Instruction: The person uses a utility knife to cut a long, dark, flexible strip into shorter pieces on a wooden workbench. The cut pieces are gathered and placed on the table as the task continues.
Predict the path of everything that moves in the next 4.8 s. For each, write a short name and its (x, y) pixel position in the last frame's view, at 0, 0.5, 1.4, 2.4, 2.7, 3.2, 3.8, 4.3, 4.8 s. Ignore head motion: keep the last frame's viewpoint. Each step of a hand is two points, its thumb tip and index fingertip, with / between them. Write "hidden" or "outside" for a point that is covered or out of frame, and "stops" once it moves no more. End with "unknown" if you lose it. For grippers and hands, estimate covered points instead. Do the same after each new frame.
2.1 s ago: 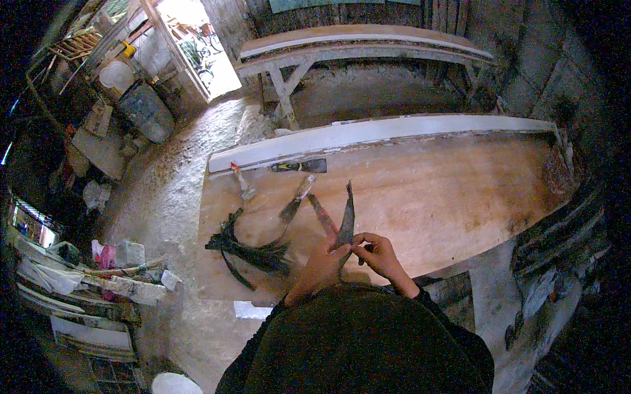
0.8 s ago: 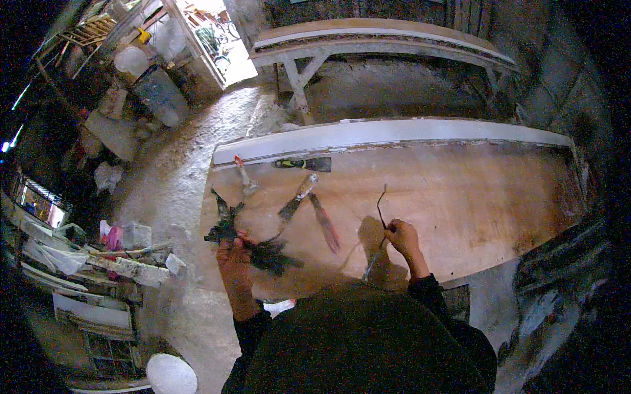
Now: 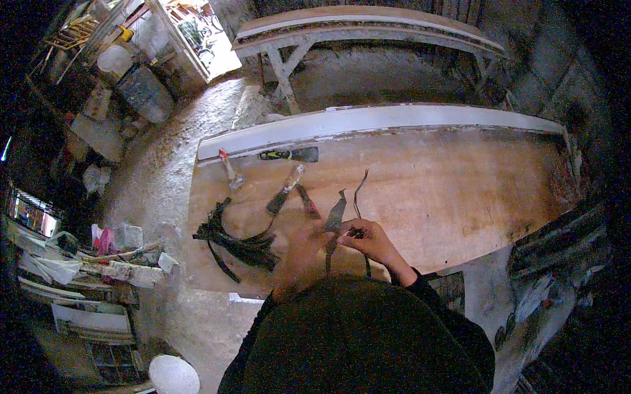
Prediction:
dark flexible strip: (333, 226) (333, 227) (333, 228) (333, 229) (334, 231) (271, 231) (259, 234) (330, 231) (334, 230)
thin dark strip: hidden hidden hidden hidden hidden (336, 233) (368, 209) stops
left hand: (330, 234)/(330, 227) (330, 236)/(332, 234) (332, 239)/(333, 233) (333, 241)/(331, 238) (331, 242)/(332, 240) (268, 240)/(274, 227) (262, 239)/(259, 242) (332, 243)/(331, 238) (327, 243)/(330, 242)
right hand: (341, 238)/(341, 235) (339, 235)/(340, 237) (338, 241)/(341, 237) (341, 242)/(344, 238) (337, 246)/(342, 239) (356, 229)/(362, 228) (370, 213)/(375, 209) (337, 243)/(337, 241) (336, 244)/(341, 241)

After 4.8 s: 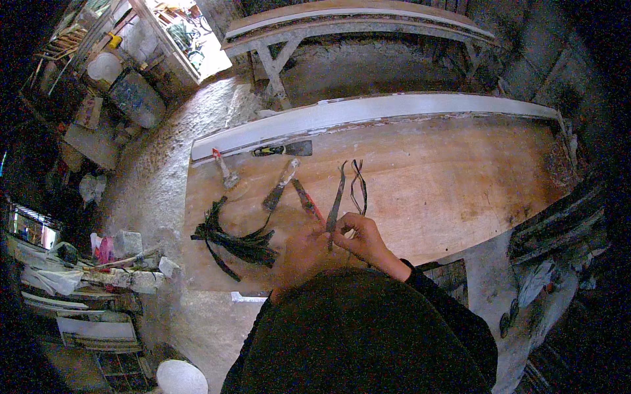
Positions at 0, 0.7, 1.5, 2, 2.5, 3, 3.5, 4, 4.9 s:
dark flexible strip: (331, 223) (323, 230) (279, 235) (344, 234) (347, 219) (365, 185) (375, 187) (359, 183) (350, 209)
thin dark strip: hidden (337, 228) (366, 198) stops
left hand: (325, 236)/(328, 234) (315, 241)/(316, 234) (277, 232)/(274, 221) (331, 250)/(335, 234) (317, 259)/(318, 250) (271, 255)/(271, 249) (259, 266)/(257, 259) (347, 255)/(351, 253) (258, 258)/(259, 253)
right hand: (334, 236)/(339, 233) (341, 232)/(345, 228) (373, 203)/(379, 184) (347, 249)/(337, 230) (379, 204)/(373, 206) (425, 173)/(419, 170) (426, 181)/(420, 174) (393, 207)/(389, 200) (355, 242)/(352, 234)

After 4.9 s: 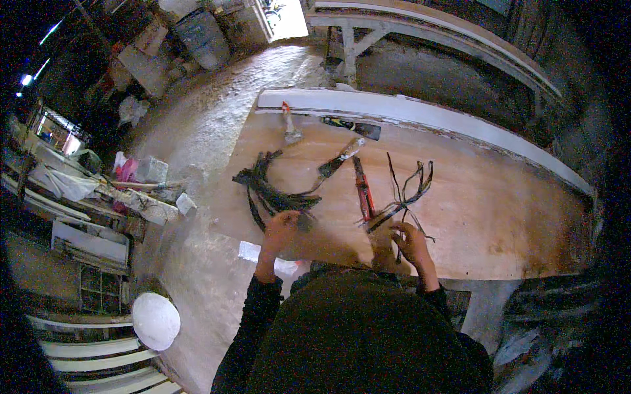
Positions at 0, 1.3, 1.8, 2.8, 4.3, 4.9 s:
long dark flexible strip: (302, 219) (297, 198) (316, 206) (321, 220) (401, 226) (391, 213)
left hand: (295, 219)/(298, 215) (299, 203)/(301, 203) (319, 210)/(320, 206) (326, 228)/(327, 221) (397, 228)/(392, 228) (388, 218)/(384, 215)
right hand: (394, 235)/(393, 227) (304, 216)/(307, 210) (322, 215)/(324, 216) (330, 228)/(332, 230) (404, 232)/(409, 229) (401, 220)/(403, 216)

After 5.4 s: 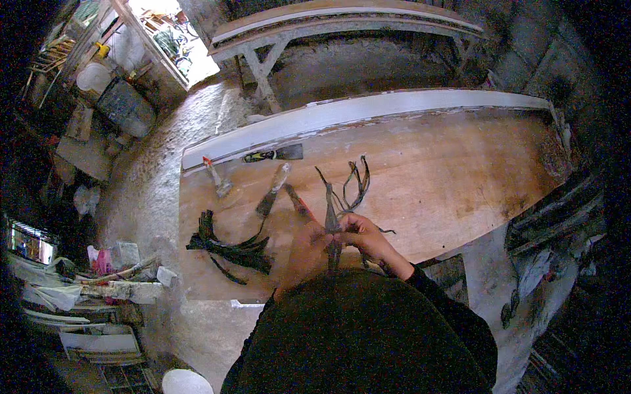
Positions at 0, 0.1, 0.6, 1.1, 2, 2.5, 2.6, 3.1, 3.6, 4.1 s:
long dark flexible strip: (332, 231) (334, 231) (333, 231) (332, 233) (337, 233) (333, 236) (331, 237) (299, 271) (194, 367) (160, 361)
left hand: (329, 236)/(327, 236) (330, 237)/(328, 237) (329, 239)/(325, 239) (326, 238)/(321, 238) (332, 238)/(327, 239) (330, 238)/(330, 237) (331, 241)/(330, 240) (302, 275)/(302, 269) (191, 368)/(193, 363) (158, 362)/(160, 361)
right hand: (338, 239)/(343, 234) (337, 237)/(343, 232) (337, 237)/(342, 230) (337, 235)/(343, 234) (337, 238)/(344, 232) (336, 246)/(342, 240) (334, 248)/(339, 241) (304, 282)/(301, 274) (200, 372)/(195, 368) (168, 365)/(166, 362)

